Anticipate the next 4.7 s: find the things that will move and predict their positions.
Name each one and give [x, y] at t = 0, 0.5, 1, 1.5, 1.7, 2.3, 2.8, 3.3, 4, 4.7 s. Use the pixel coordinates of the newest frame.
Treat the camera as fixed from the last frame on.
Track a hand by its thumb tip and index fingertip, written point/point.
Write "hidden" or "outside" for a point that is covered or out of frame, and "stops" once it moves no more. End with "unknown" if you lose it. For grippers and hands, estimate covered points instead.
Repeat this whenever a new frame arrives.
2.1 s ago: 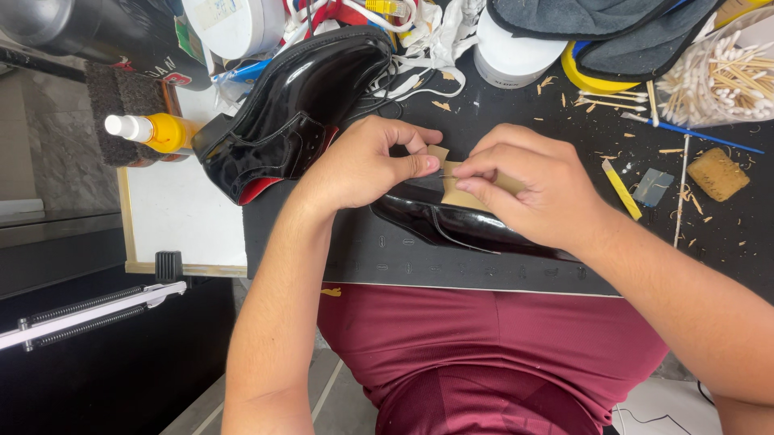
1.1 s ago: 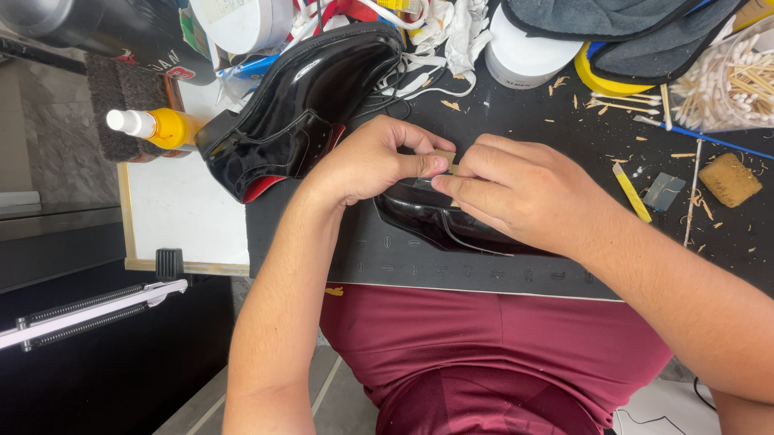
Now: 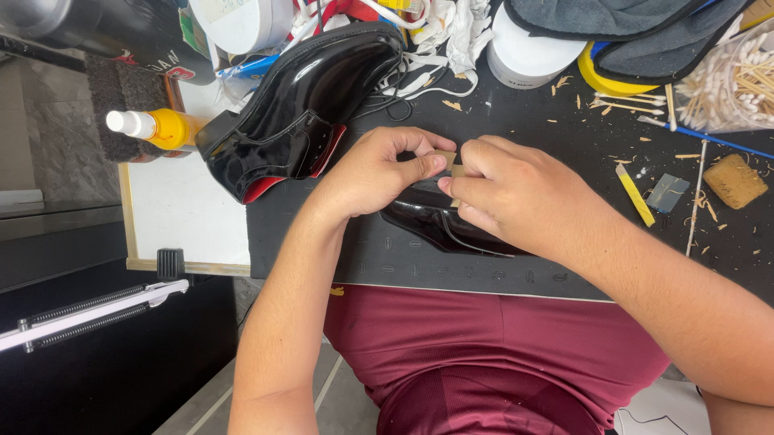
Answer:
black patent split-toe shoe with tan sole: [469, 230] [469, 230] [484, 231] [476, 230] [473, 230] [469, 229] [473, 230] [475, 230] [509, 232] [514, 242]
small bare steel blade: hidden hidden hidden hidden hidden hidden hidden hidden [471, 177] [458, 205]
left hand: [445, 161]/[446, 163] [444, 165]/[442, 171] [456, 195]/[444, 188] [449, 169]/[443, 173] [450, 167]/[445, 174] [449, 167]/[442, 175] [444, 167]/[439, 174] [443, 165]/[439, 174] [448, 222]/[442, 215] [446, 197]/[438, 194]
right hand: [451, 203]/[469, 194] [476, 209]/[471, 196] [491, 199]/[491, 194] [469, 199]/[459, 193] [464, 204]/[452, 193] [465, 211]/[461, 192] [476, 201]/[476, 199] [471, 208]/[464, 192] [490, 182]/[490, 174] [475, 210]/[480, 201]

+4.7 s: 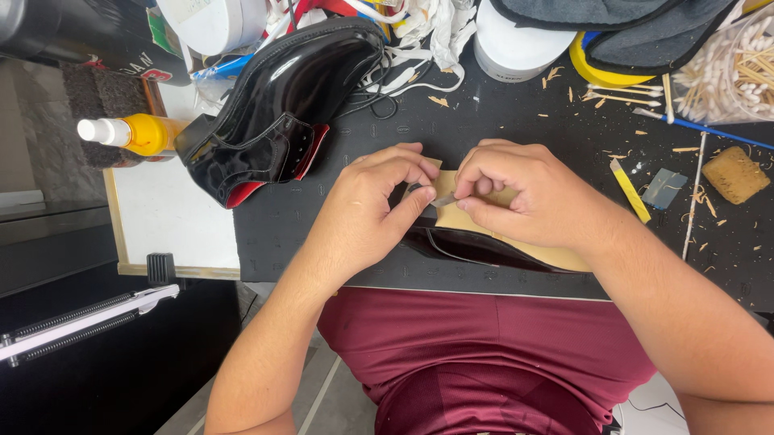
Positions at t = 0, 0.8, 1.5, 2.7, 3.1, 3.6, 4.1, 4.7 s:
black patent split-toe shoe with tan sole: [502, 239] [498, 238] [499, 236] [495, 237] [496, 238] [473, 236] stops
small bare steel blade: [444, 201] [441, 198] [441, 197] hidden hidden hidden [449, 202] [423, 220]
left hand: [431, 193]/[423, 189] [430, 190]/[425, 185] [431, 192]/[426, 187] [430, 186]/[426, 184] [429, 187]/[426, 183] [428, 178]/[415, 177] [407, 217]/[399, 205] [429, 208]/[425, 208]
right hand: [462, 205]/[467, 196] [454, 207]/[458, 197] [453, 206]/[465, 206] [444, 203]/[449, 206] [442, 206]/[449, 203] [441, 202]/[450, 195] [471, 207]/[464, 193] [457, 225]/[443, 217]

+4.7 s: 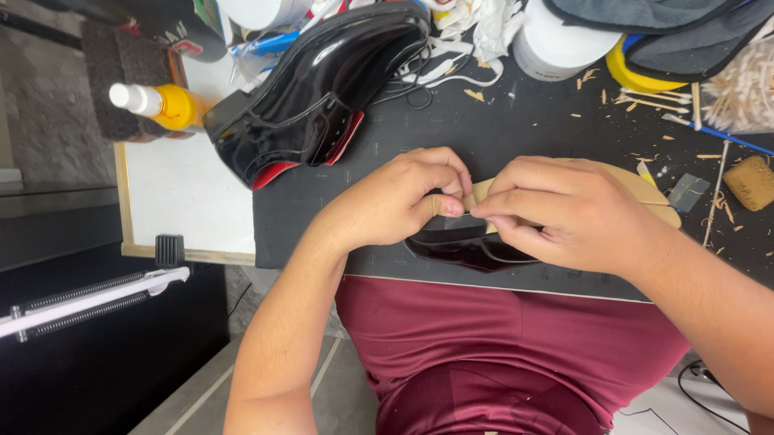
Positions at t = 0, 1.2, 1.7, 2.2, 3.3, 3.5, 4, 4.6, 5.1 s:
black patent split-toe shoe with tan sole: [508, 236] [542, 224] [542, 210] [552, 182] [561, 180] [571, 177] [583, 169] [600, 185] [558, 191]
small bare steel blade: [467, 213] [560, 143] stops
left hand: [461, 205]/[456, 205] [497, 281]/[438, 171] [498, 264]/[450, 171] [506, 258]/[443, 172] [511, 264]/[451, 166] [513, 254]/[453, 156] [519, 257]/[474, 172] [534, 273]/[496, 176] [484, 254]/[451, 172]
right hand: [492, 222]/[481, 213] [501, 272]/[477, 223] [503, 242]/[482, 211] [511, 215]/[493, 216] [506, 232]/[502, 234] [513, 218]/[481, 203] [523, 218]/[496, 203] [524, 164]/[526, 163] [615, 222]/[628, 212]

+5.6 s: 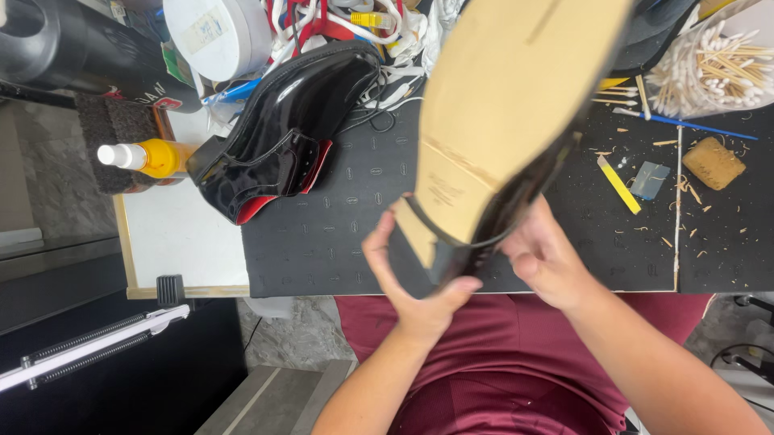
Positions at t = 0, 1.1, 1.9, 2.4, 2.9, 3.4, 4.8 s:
black patent split-toe shoe with tan sole: [498, 133] [531, 210] [560, 219] [599, 173] [407, 232] [451, 295] [443, 215]
yellow-wrapped craft blade: [619, 185] [619, 185] [619, 185] [619, 185] [619, 185] [609, 178] [484, 161]
left hand: [482, 284]/[396, 215] [469, 230]/[464, 213] [457, 215]/[463, 209] [481, 214]/[464, 183] [476, 255]/[414, 190] [442, 238]/[424, 237] [471, 223]/[378, 178]
right hand: [525, 263]/[508, 167] [509, 209]/[510, 154] [524, 229]/[526, 168] [500, 217]/[509, 160] [524, 232]/[526, 199] [604, 191]/[618, 181] [502, 191]/[498, 174]

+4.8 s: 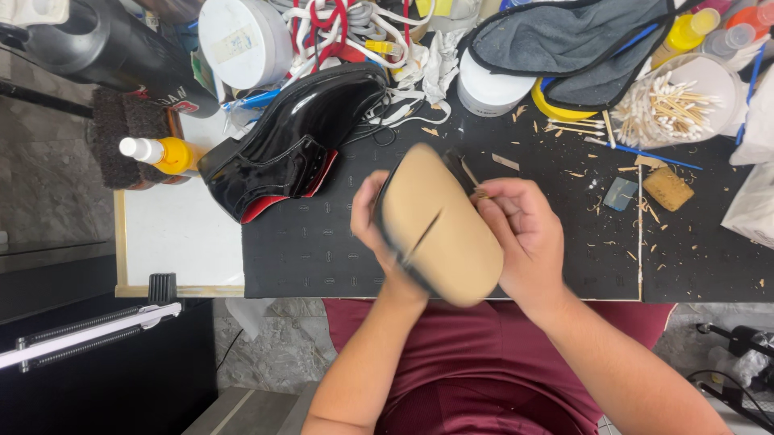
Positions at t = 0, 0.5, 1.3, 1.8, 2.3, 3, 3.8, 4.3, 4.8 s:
black patent split-toe shoe with tan sole: [435, 224] [502, 91] [520, 88] [547, 106] [538, 140] [527, 149] [521, 156] [532, 152] [529, 151]
yellow-wrapped craft blade: [472, 178] [506, 170] [478, 169] [463, 174] hidden hidden hidden hidden hidden
left hand: [460, 232]/[380, 190] [464, 187]/[448, 61] [467, 177]/[456, 84] [464, 196]/[459, 95] [458, 203]/[460, 101] [449, 203]/[450, 104] [458, 199]/[452, 109] stops
right hand: [487, 207]/[484, 193] [497, 175]/[495, 165] [494, 172]/[485, 162] [485, 176]/[478, 170] [512, 172]/[514, 164] [504, 186]/[504, 174] [501, 192]/[497, 187] [497, 198]/[494, 197] [493, 195]/[490, 191]

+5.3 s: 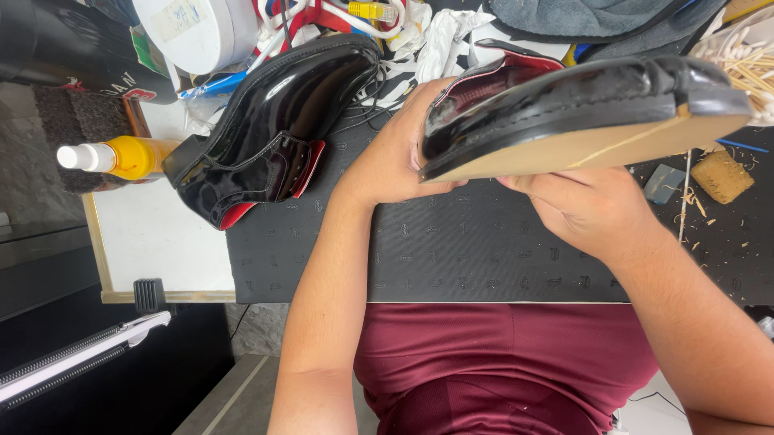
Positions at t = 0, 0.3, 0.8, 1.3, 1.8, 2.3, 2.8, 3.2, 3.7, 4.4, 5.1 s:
black patent split-toe shoe with tan sole: [574, 121] [575, 129] [571, 131] [574, 126] [567, 132] [572, 132] [569, 140] [587, 124] [501, 65] [467, 45] [488, 44]
yellow-wrapped craft blade: hidden hidden hidden hidden hidden hidden hidden hidden [556, 126] [523, 149] [497, 146]
left hand: [463, 191]/[463, 78] [461, 195]/[462, 78] [465, 191]/[460, 78] [458, 197]/[464, 78] [460, 195]/[465, 80] [460, 199]/[468, 82] [470, 183]/[454, 72] [471, 186]/[444, 86] [504, 184]/[456, 194] [482, 147]/[468, 152] [480, 153]/[462, 157]
right hand: [509, 176]/[505, 173] [516, 185]/[512, 178] [516, 186]/[507, 181] [524, 183]/[510, 180] [529, 187]/[501, 185] [532, 187]/[509, 182] [534, 173]/[532, 157] [497, 175]/[504, 145] [494, 142]/[525, 103] [549, 151]/[532, 92] [511, 155]/[514, 148]

